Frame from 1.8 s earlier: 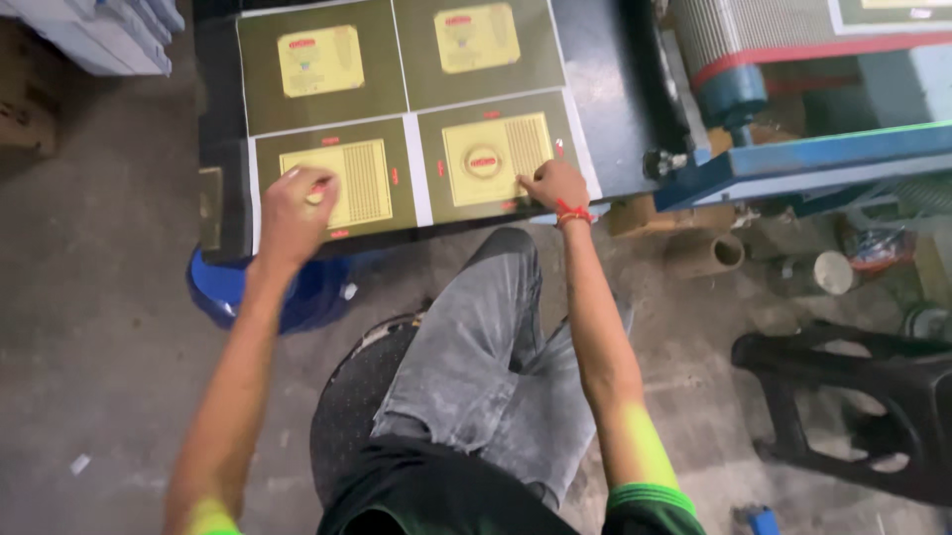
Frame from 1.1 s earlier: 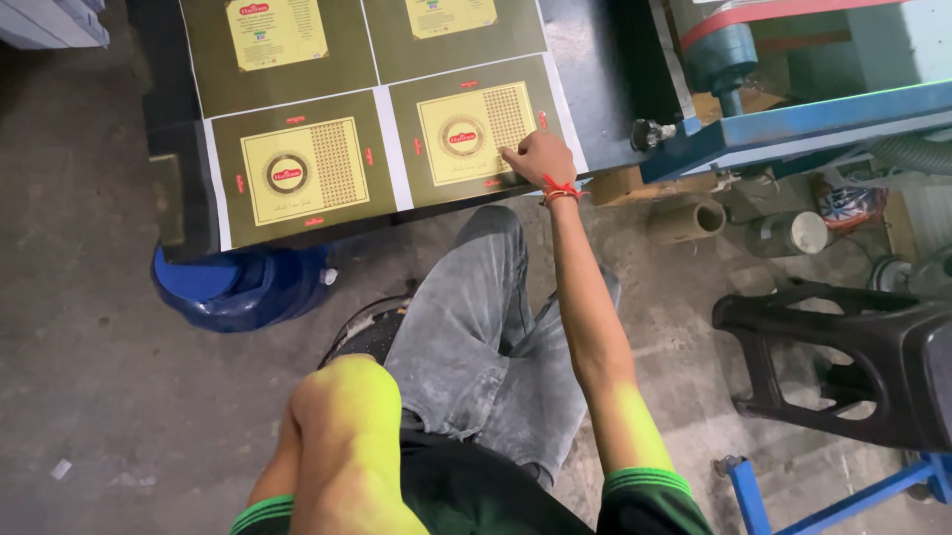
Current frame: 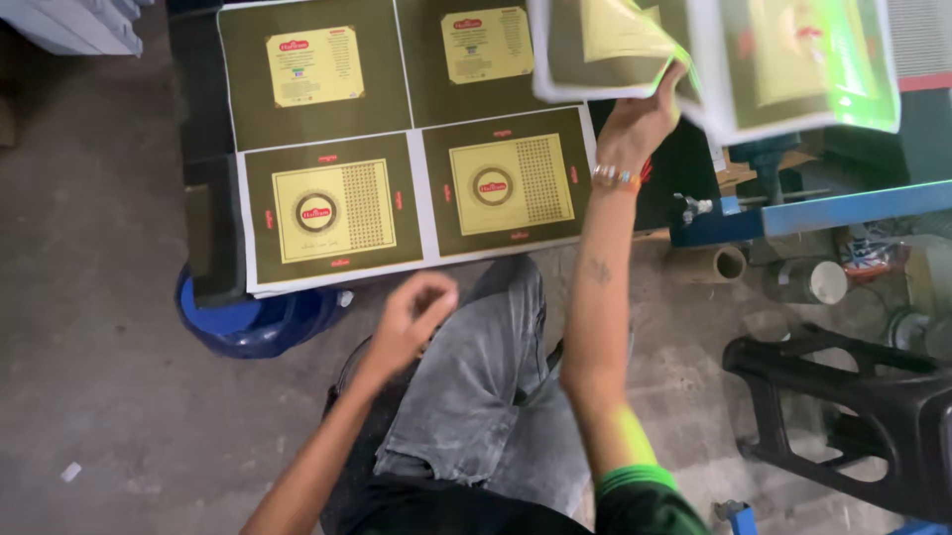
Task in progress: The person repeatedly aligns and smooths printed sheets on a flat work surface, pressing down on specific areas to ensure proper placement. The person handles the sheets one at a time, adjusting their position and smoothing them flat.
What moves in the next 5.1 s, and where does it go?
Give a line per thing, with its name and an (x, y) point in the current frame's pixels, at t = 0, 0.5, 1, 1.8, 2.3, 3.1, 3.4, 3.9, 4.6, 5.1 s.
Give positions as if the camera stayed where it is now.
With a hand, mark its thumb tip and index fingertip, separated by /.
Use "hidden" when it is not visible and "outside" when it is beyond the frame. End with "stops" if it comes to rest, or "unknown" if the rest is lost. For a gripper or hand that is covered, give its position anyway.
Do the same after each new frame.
olive and yellow printed sheet: (714, 52) (512, 72) (433, 121) (401, 134) stops
left hand: (450, 302)/(450, 295) (391, 180)/(385, 179) (282, 196)/(277, 196) (297, 262)/(278, 247) (285, 262)/(270, 251) (282, 262)/(268, 254) (283, 262)/(270, 256) (355, 234)/(353, 226) (409, 232)/(396, 223) (402, 232)/(389, 228)
right hand: (683, 79)/(665, 71) (480, 182)/(467, 172) (386, 238)/(365, 236) (509, 215)/(526, 188) (504, 220)/(524, 224) (508, 218)/(525, 220) (510, 215)/(527, 220) (515, 200)/(532, 208) stops

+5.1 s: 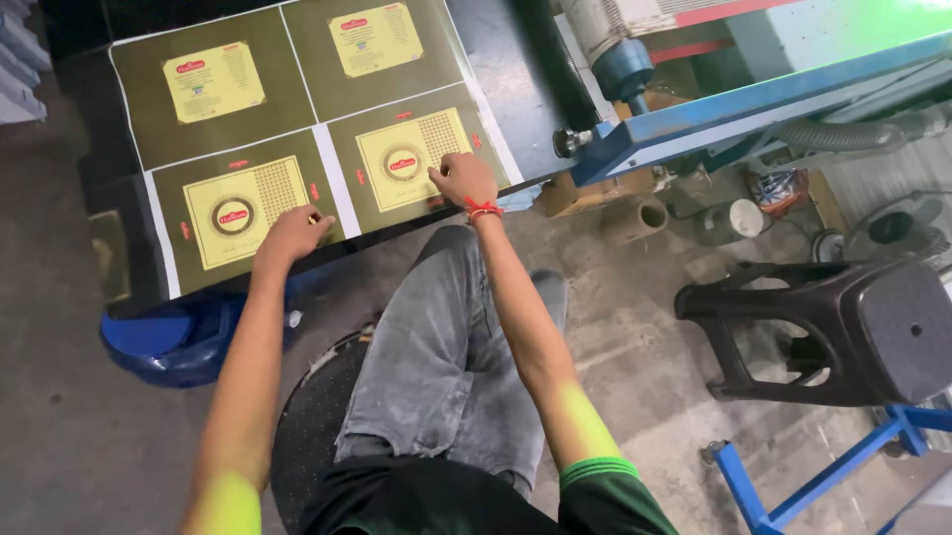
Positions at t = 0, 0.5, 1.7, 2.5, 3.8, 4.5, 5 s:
olive and yellow printed sheet: hidden hidden hidden hidden hidden (560, 31) outside
right hand: (430, 172)/(445, 175) (432, 175)/(446, 175) (431, 176)/(445, 181) (430, 178)/(443, 182) (434, 173)/(446, 180) (453, 143)/(478, 128) (523, 48)/(542, 58)

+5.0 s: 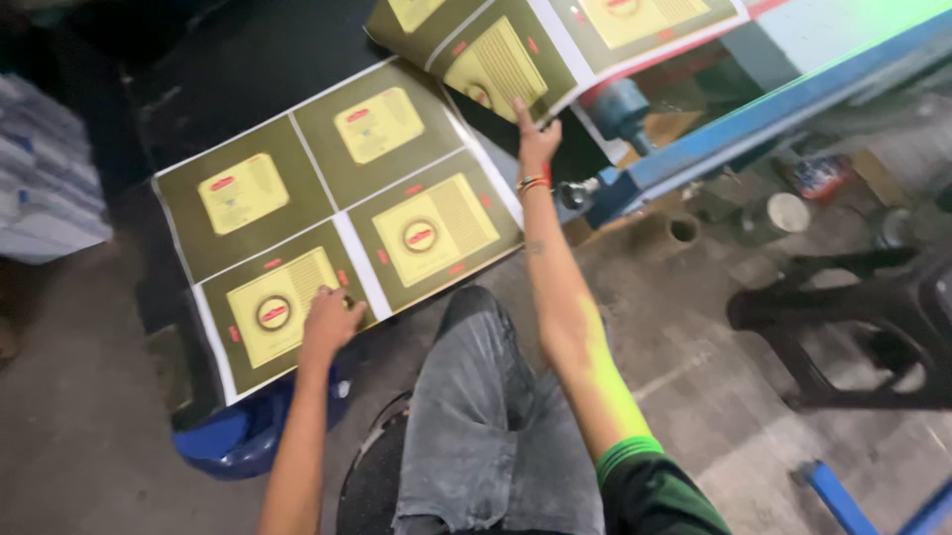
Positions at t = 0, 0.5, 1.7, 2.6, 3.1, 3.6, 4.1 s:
olive and yellow printed sheet: (543, 30) (497, 77) (324, 217) stops
left hand: (364, 305)/(348, 300) (364, 304)/(349, 290) (252, 366)/(224, 357) (250, 357)/(241, 361) (247, 366)/(228, 355) (232, 361)/(210, 362) (240, 363)/(223, 360)
right hand: (519, 100)/(540, 103) (488, 124)/(486, 118) (445, 250)/(451, 220) (436, 253)/(457, 247) (432, 255)/(456, 254) stops

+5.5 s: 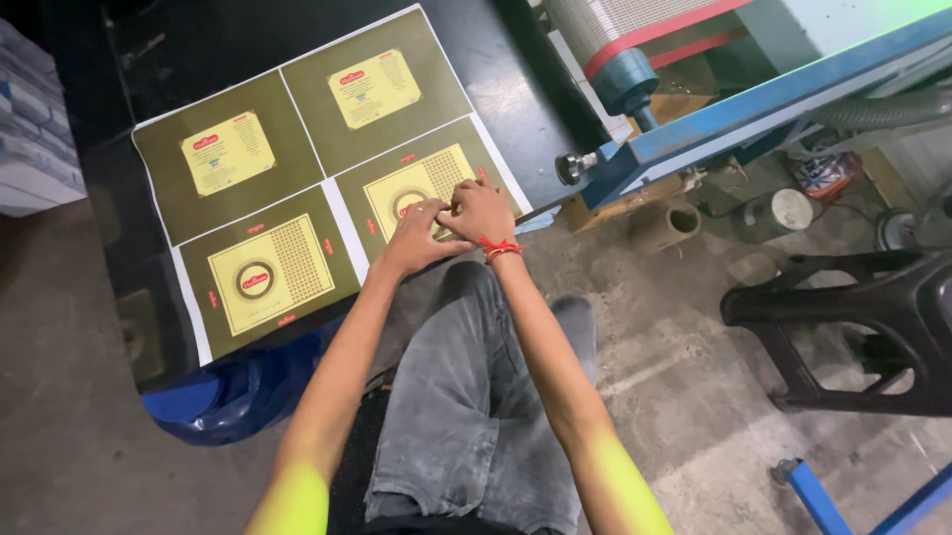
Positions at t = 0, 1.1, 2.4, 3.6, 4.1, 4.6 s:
left hand: (467, 248)/(449, 207) (465, 248)/(426, 188) (469, 249)/(445, 198) stops
right hand: (441, 218)/(457, 211) (441, 218)/(452, 174) (449, 220)/(448, 183) (444, 225)/(448, 189) stops

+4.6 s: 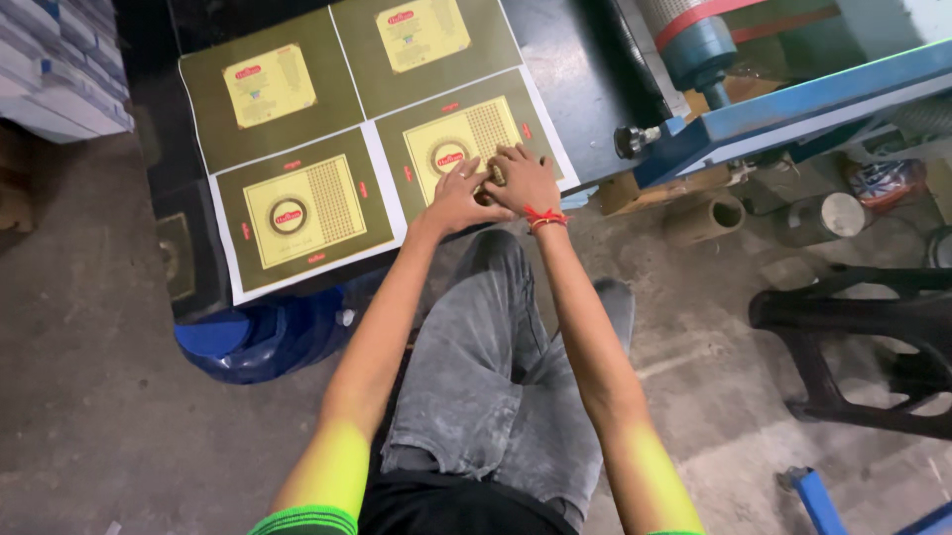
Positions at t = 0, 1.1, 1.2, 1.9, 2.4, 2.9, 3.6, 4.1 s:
olive and yellow printed sheet: hidden (594, 24) (594, 24) (573, 28) (486, 41) (402, 103) (360, 126) (365, 135)
left hand: (509, 219)/(492, 167) (510, 209)/(488, 174) (508, 212)/(486, 177) (501, 192)/(478, 157) (346, 169)/(361, 166) (267, 247)/(250, 236) (295, 278)/(279, 269) (286, 282)/(270, 275)
right hand: (489, 187)/(496, 164) (577, 65)/(611, 65) (605, 28)/(631, 41) (534, 98)/(517, 94) (482, 158)/(461, 149) (421, 183)/(417, 197) (479, 194)/(492, 199) (485, 191)/(499, 186)

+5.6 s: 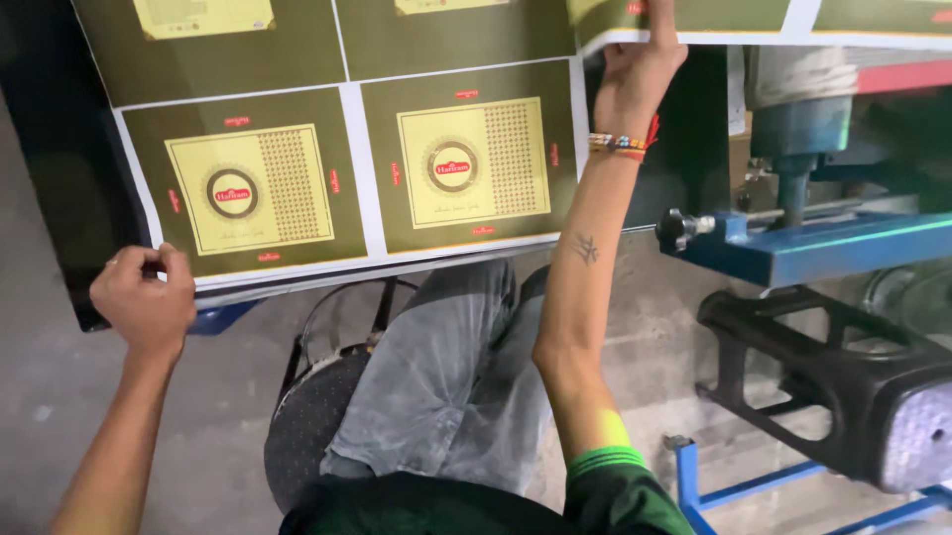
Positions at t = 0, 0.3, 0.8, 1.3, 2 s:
olive and yellow printed sheet: (766, 18) (661, 22) (502, 41) (424, 138) (366, 134)
left hand: (161, 262)/(164, 270) (157, 263)/(157, 285) (153, 274)/(152, 289) (226, 245)/(229, 237) (227, 287)/(193, 272)
right hand: (665, 2)/outside (550, 130)/(546, 122) (461, 179)/(446, 167) (344, 279)/(318, 263) (475, 231)/(484, 205)

